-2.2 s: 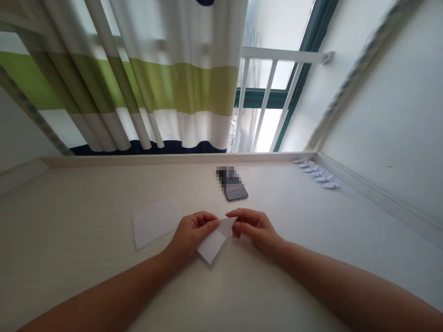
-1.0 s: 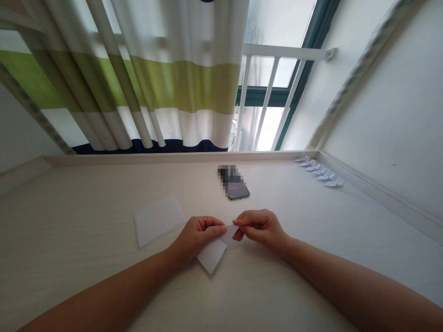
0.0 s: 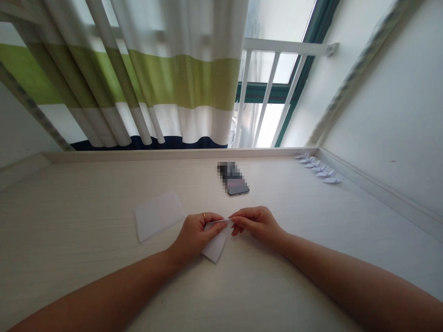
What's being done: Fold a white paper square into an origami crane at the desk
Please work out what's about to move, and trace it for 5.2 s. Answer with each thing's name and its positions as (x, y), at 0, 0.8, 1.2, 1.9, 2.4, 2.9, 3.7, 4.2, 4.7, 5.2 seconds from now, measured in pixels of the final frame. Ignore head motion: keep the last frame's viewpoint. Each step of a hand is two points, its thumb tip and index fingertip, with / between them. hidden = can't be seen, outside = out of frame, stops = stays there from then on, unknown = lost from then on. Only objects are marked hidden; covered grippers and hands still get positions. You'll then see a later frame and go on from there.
black smartphone: (233, 179) (233, 179) (233, 179) (233, 179) (233, 179) (227, 171) stops
left hand: (226, 223)/(226, 224) (225, 218)/(222, 220) (229, 224)/(226, 229) (226, 222)/(225, 228) (225, 219)/(223, 225) (225, 219)/(223, 225) (223, 217)/(223, 223) stops
right hand: (233, 218)/(227, 222) (237, 211)/(236, 221) (229, 222)/(228, 223) (229, 220)/(232, 227) (240, 197)/(251, 179) (225, 185)/(240, 168) (223, 219)/(225, 223) (228, 217)/(232, 223) (230, 215)/(234, 220) (230, 211)/(235, 222)

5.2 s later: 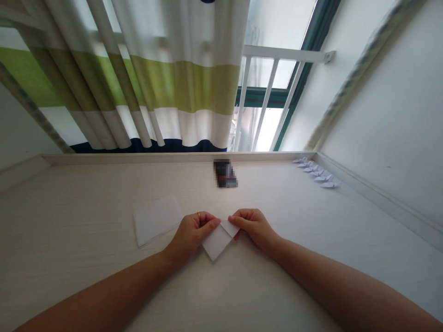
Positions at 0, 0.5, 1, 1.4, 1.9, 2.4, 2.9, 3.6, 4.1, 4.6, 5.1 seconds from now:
partly folded white origami paper: (219, 239) (218, 237) (217, 238) (217, 236) (222, 228) (224, 213) (224, 233) stops
right hand: (228, 216)/(233, 227) (226, 225)/(228, 224) (224, 233)/(226, 213) (225, 229)/(229, 208) (230, 223)/(231, 215) (231, 239)/(219, 235) (228, 219)/(230, 215) (231, 225)/(221, 222) (235, 223)/(224, 224) (233, 224)/(222, 224) (223, 224)/(223, 227)

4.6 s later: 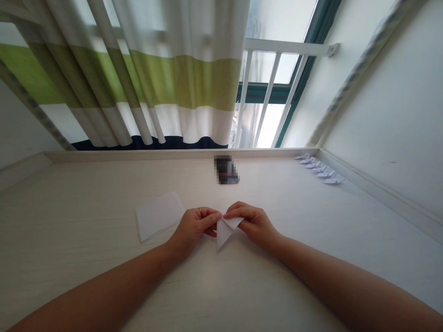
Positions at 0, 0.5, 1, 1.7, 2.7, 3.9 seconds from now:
right hand: (234, 219)/(224, 220) (225, 219)/(225, 223) (226, 217)/(228, 228) stops

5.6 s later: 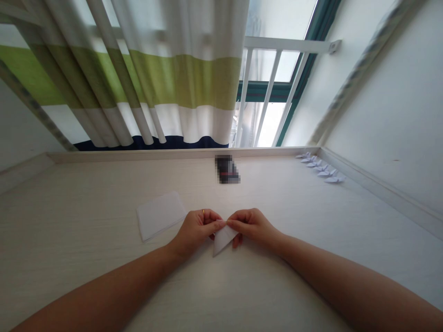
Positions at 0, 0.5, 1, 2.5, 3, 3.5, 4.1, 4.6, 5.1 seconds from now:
partly folded white origami paper: (224, 237) (222, 230) (222, 228) (213, 214) (224, 240) (215, 215) (227, 216) (228, 212) (227, 223)
left hand: (226, 222)/(222, 224) (224, 217)/(220, 219) (220, 213)/(218, 217) (210, 202)/(209, 206) (226, 222)/(227, 228) (211, 202)/(210, 208) (225, 216)/(226, 216) (228, 221)/(228, 217) (221, 210)/(222, 211)
right hand: (226, 221)/(227, 231) (230, 217)/(231, 221) (234, 212)/(237, 219) (247, 196)/(251, 204) (225, 227)/(233, 234) (243, 199)/(246, 206) (229, 214)/(235, 219) (230, 212)/(234, 218) (227, 220)/(232, 225)

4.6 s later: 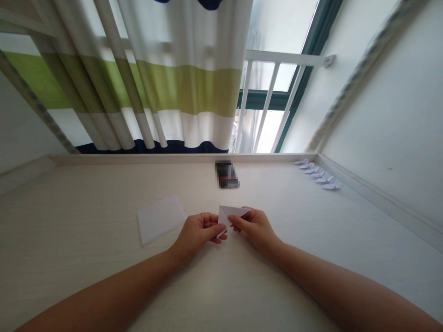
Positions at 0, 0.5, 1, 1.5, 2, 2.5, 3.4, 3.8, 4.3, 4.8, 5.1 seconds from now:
partly folded white origami paper: (227, 218) (226, 229) (230, 226) (229, 223) (228, 219) (222, 224) (223, 226) stops
left hand: (227, 226)/(227, 222) (221, 215)/(222, 216) (225, 222)/(222, 222) (225, 222)/(222, 217) (227, 224)/(227, 223) (225, 219)/(223, 221) (224, 221)/(223, 221) (223, 220)/(222, 220) (224, 222)/(221, 218) stops
right hand: (229, 217)/(233, 224) (227, 225)/(231, 230) (229, 219)/(234, 225) (231, 222)/(232, 222) (232, 224)/(229, 217) (225, 232)/(223, 220) (225, 232)/(226, 218) (226, 231)/(226, 218) (225, 233)/(225, 218) (225, 229)/(226, 219) (226, 229)/(226, 219)

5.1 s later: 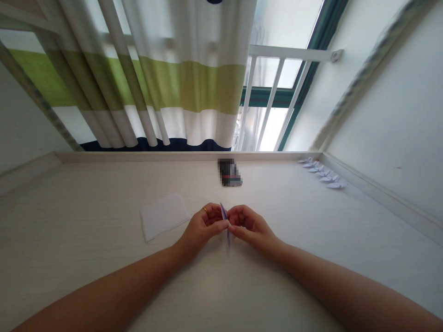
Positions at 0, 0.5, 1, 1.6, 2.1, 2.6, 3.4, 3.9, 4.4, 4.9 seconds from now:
partly folded white origami paper: (227, 226) (227, 228) (227, 221) (239, 231) (240, 240) (233, 234) (230, 233) (229, 233) (228, 243) (228, 246)
left hand: (229, 222)/(227, 214) (233, 226)/(229, 214) (230, 221)/(224, 210) (229, 227)/(232, 220) (234, 229)/(236, 223) (231, 223)/(230, 220) (229, 221)/(229, 220) (228, 219)/(229, 221) (229, 222)/(229, 229) (229, 221)/(225, 230)
right hand: (229, 226)/(230, 217) (232, 229)/(228, 223) (231, 230)/(227, 220) (238, 227)/(229, 219) (240, 228)/(227, 221) (243, 232)/(226, 217) (232, 218)/(234, 225) (234, 218)/(233, 226) (229, 224)/(234, 232) (228, 225)/(234, 233)

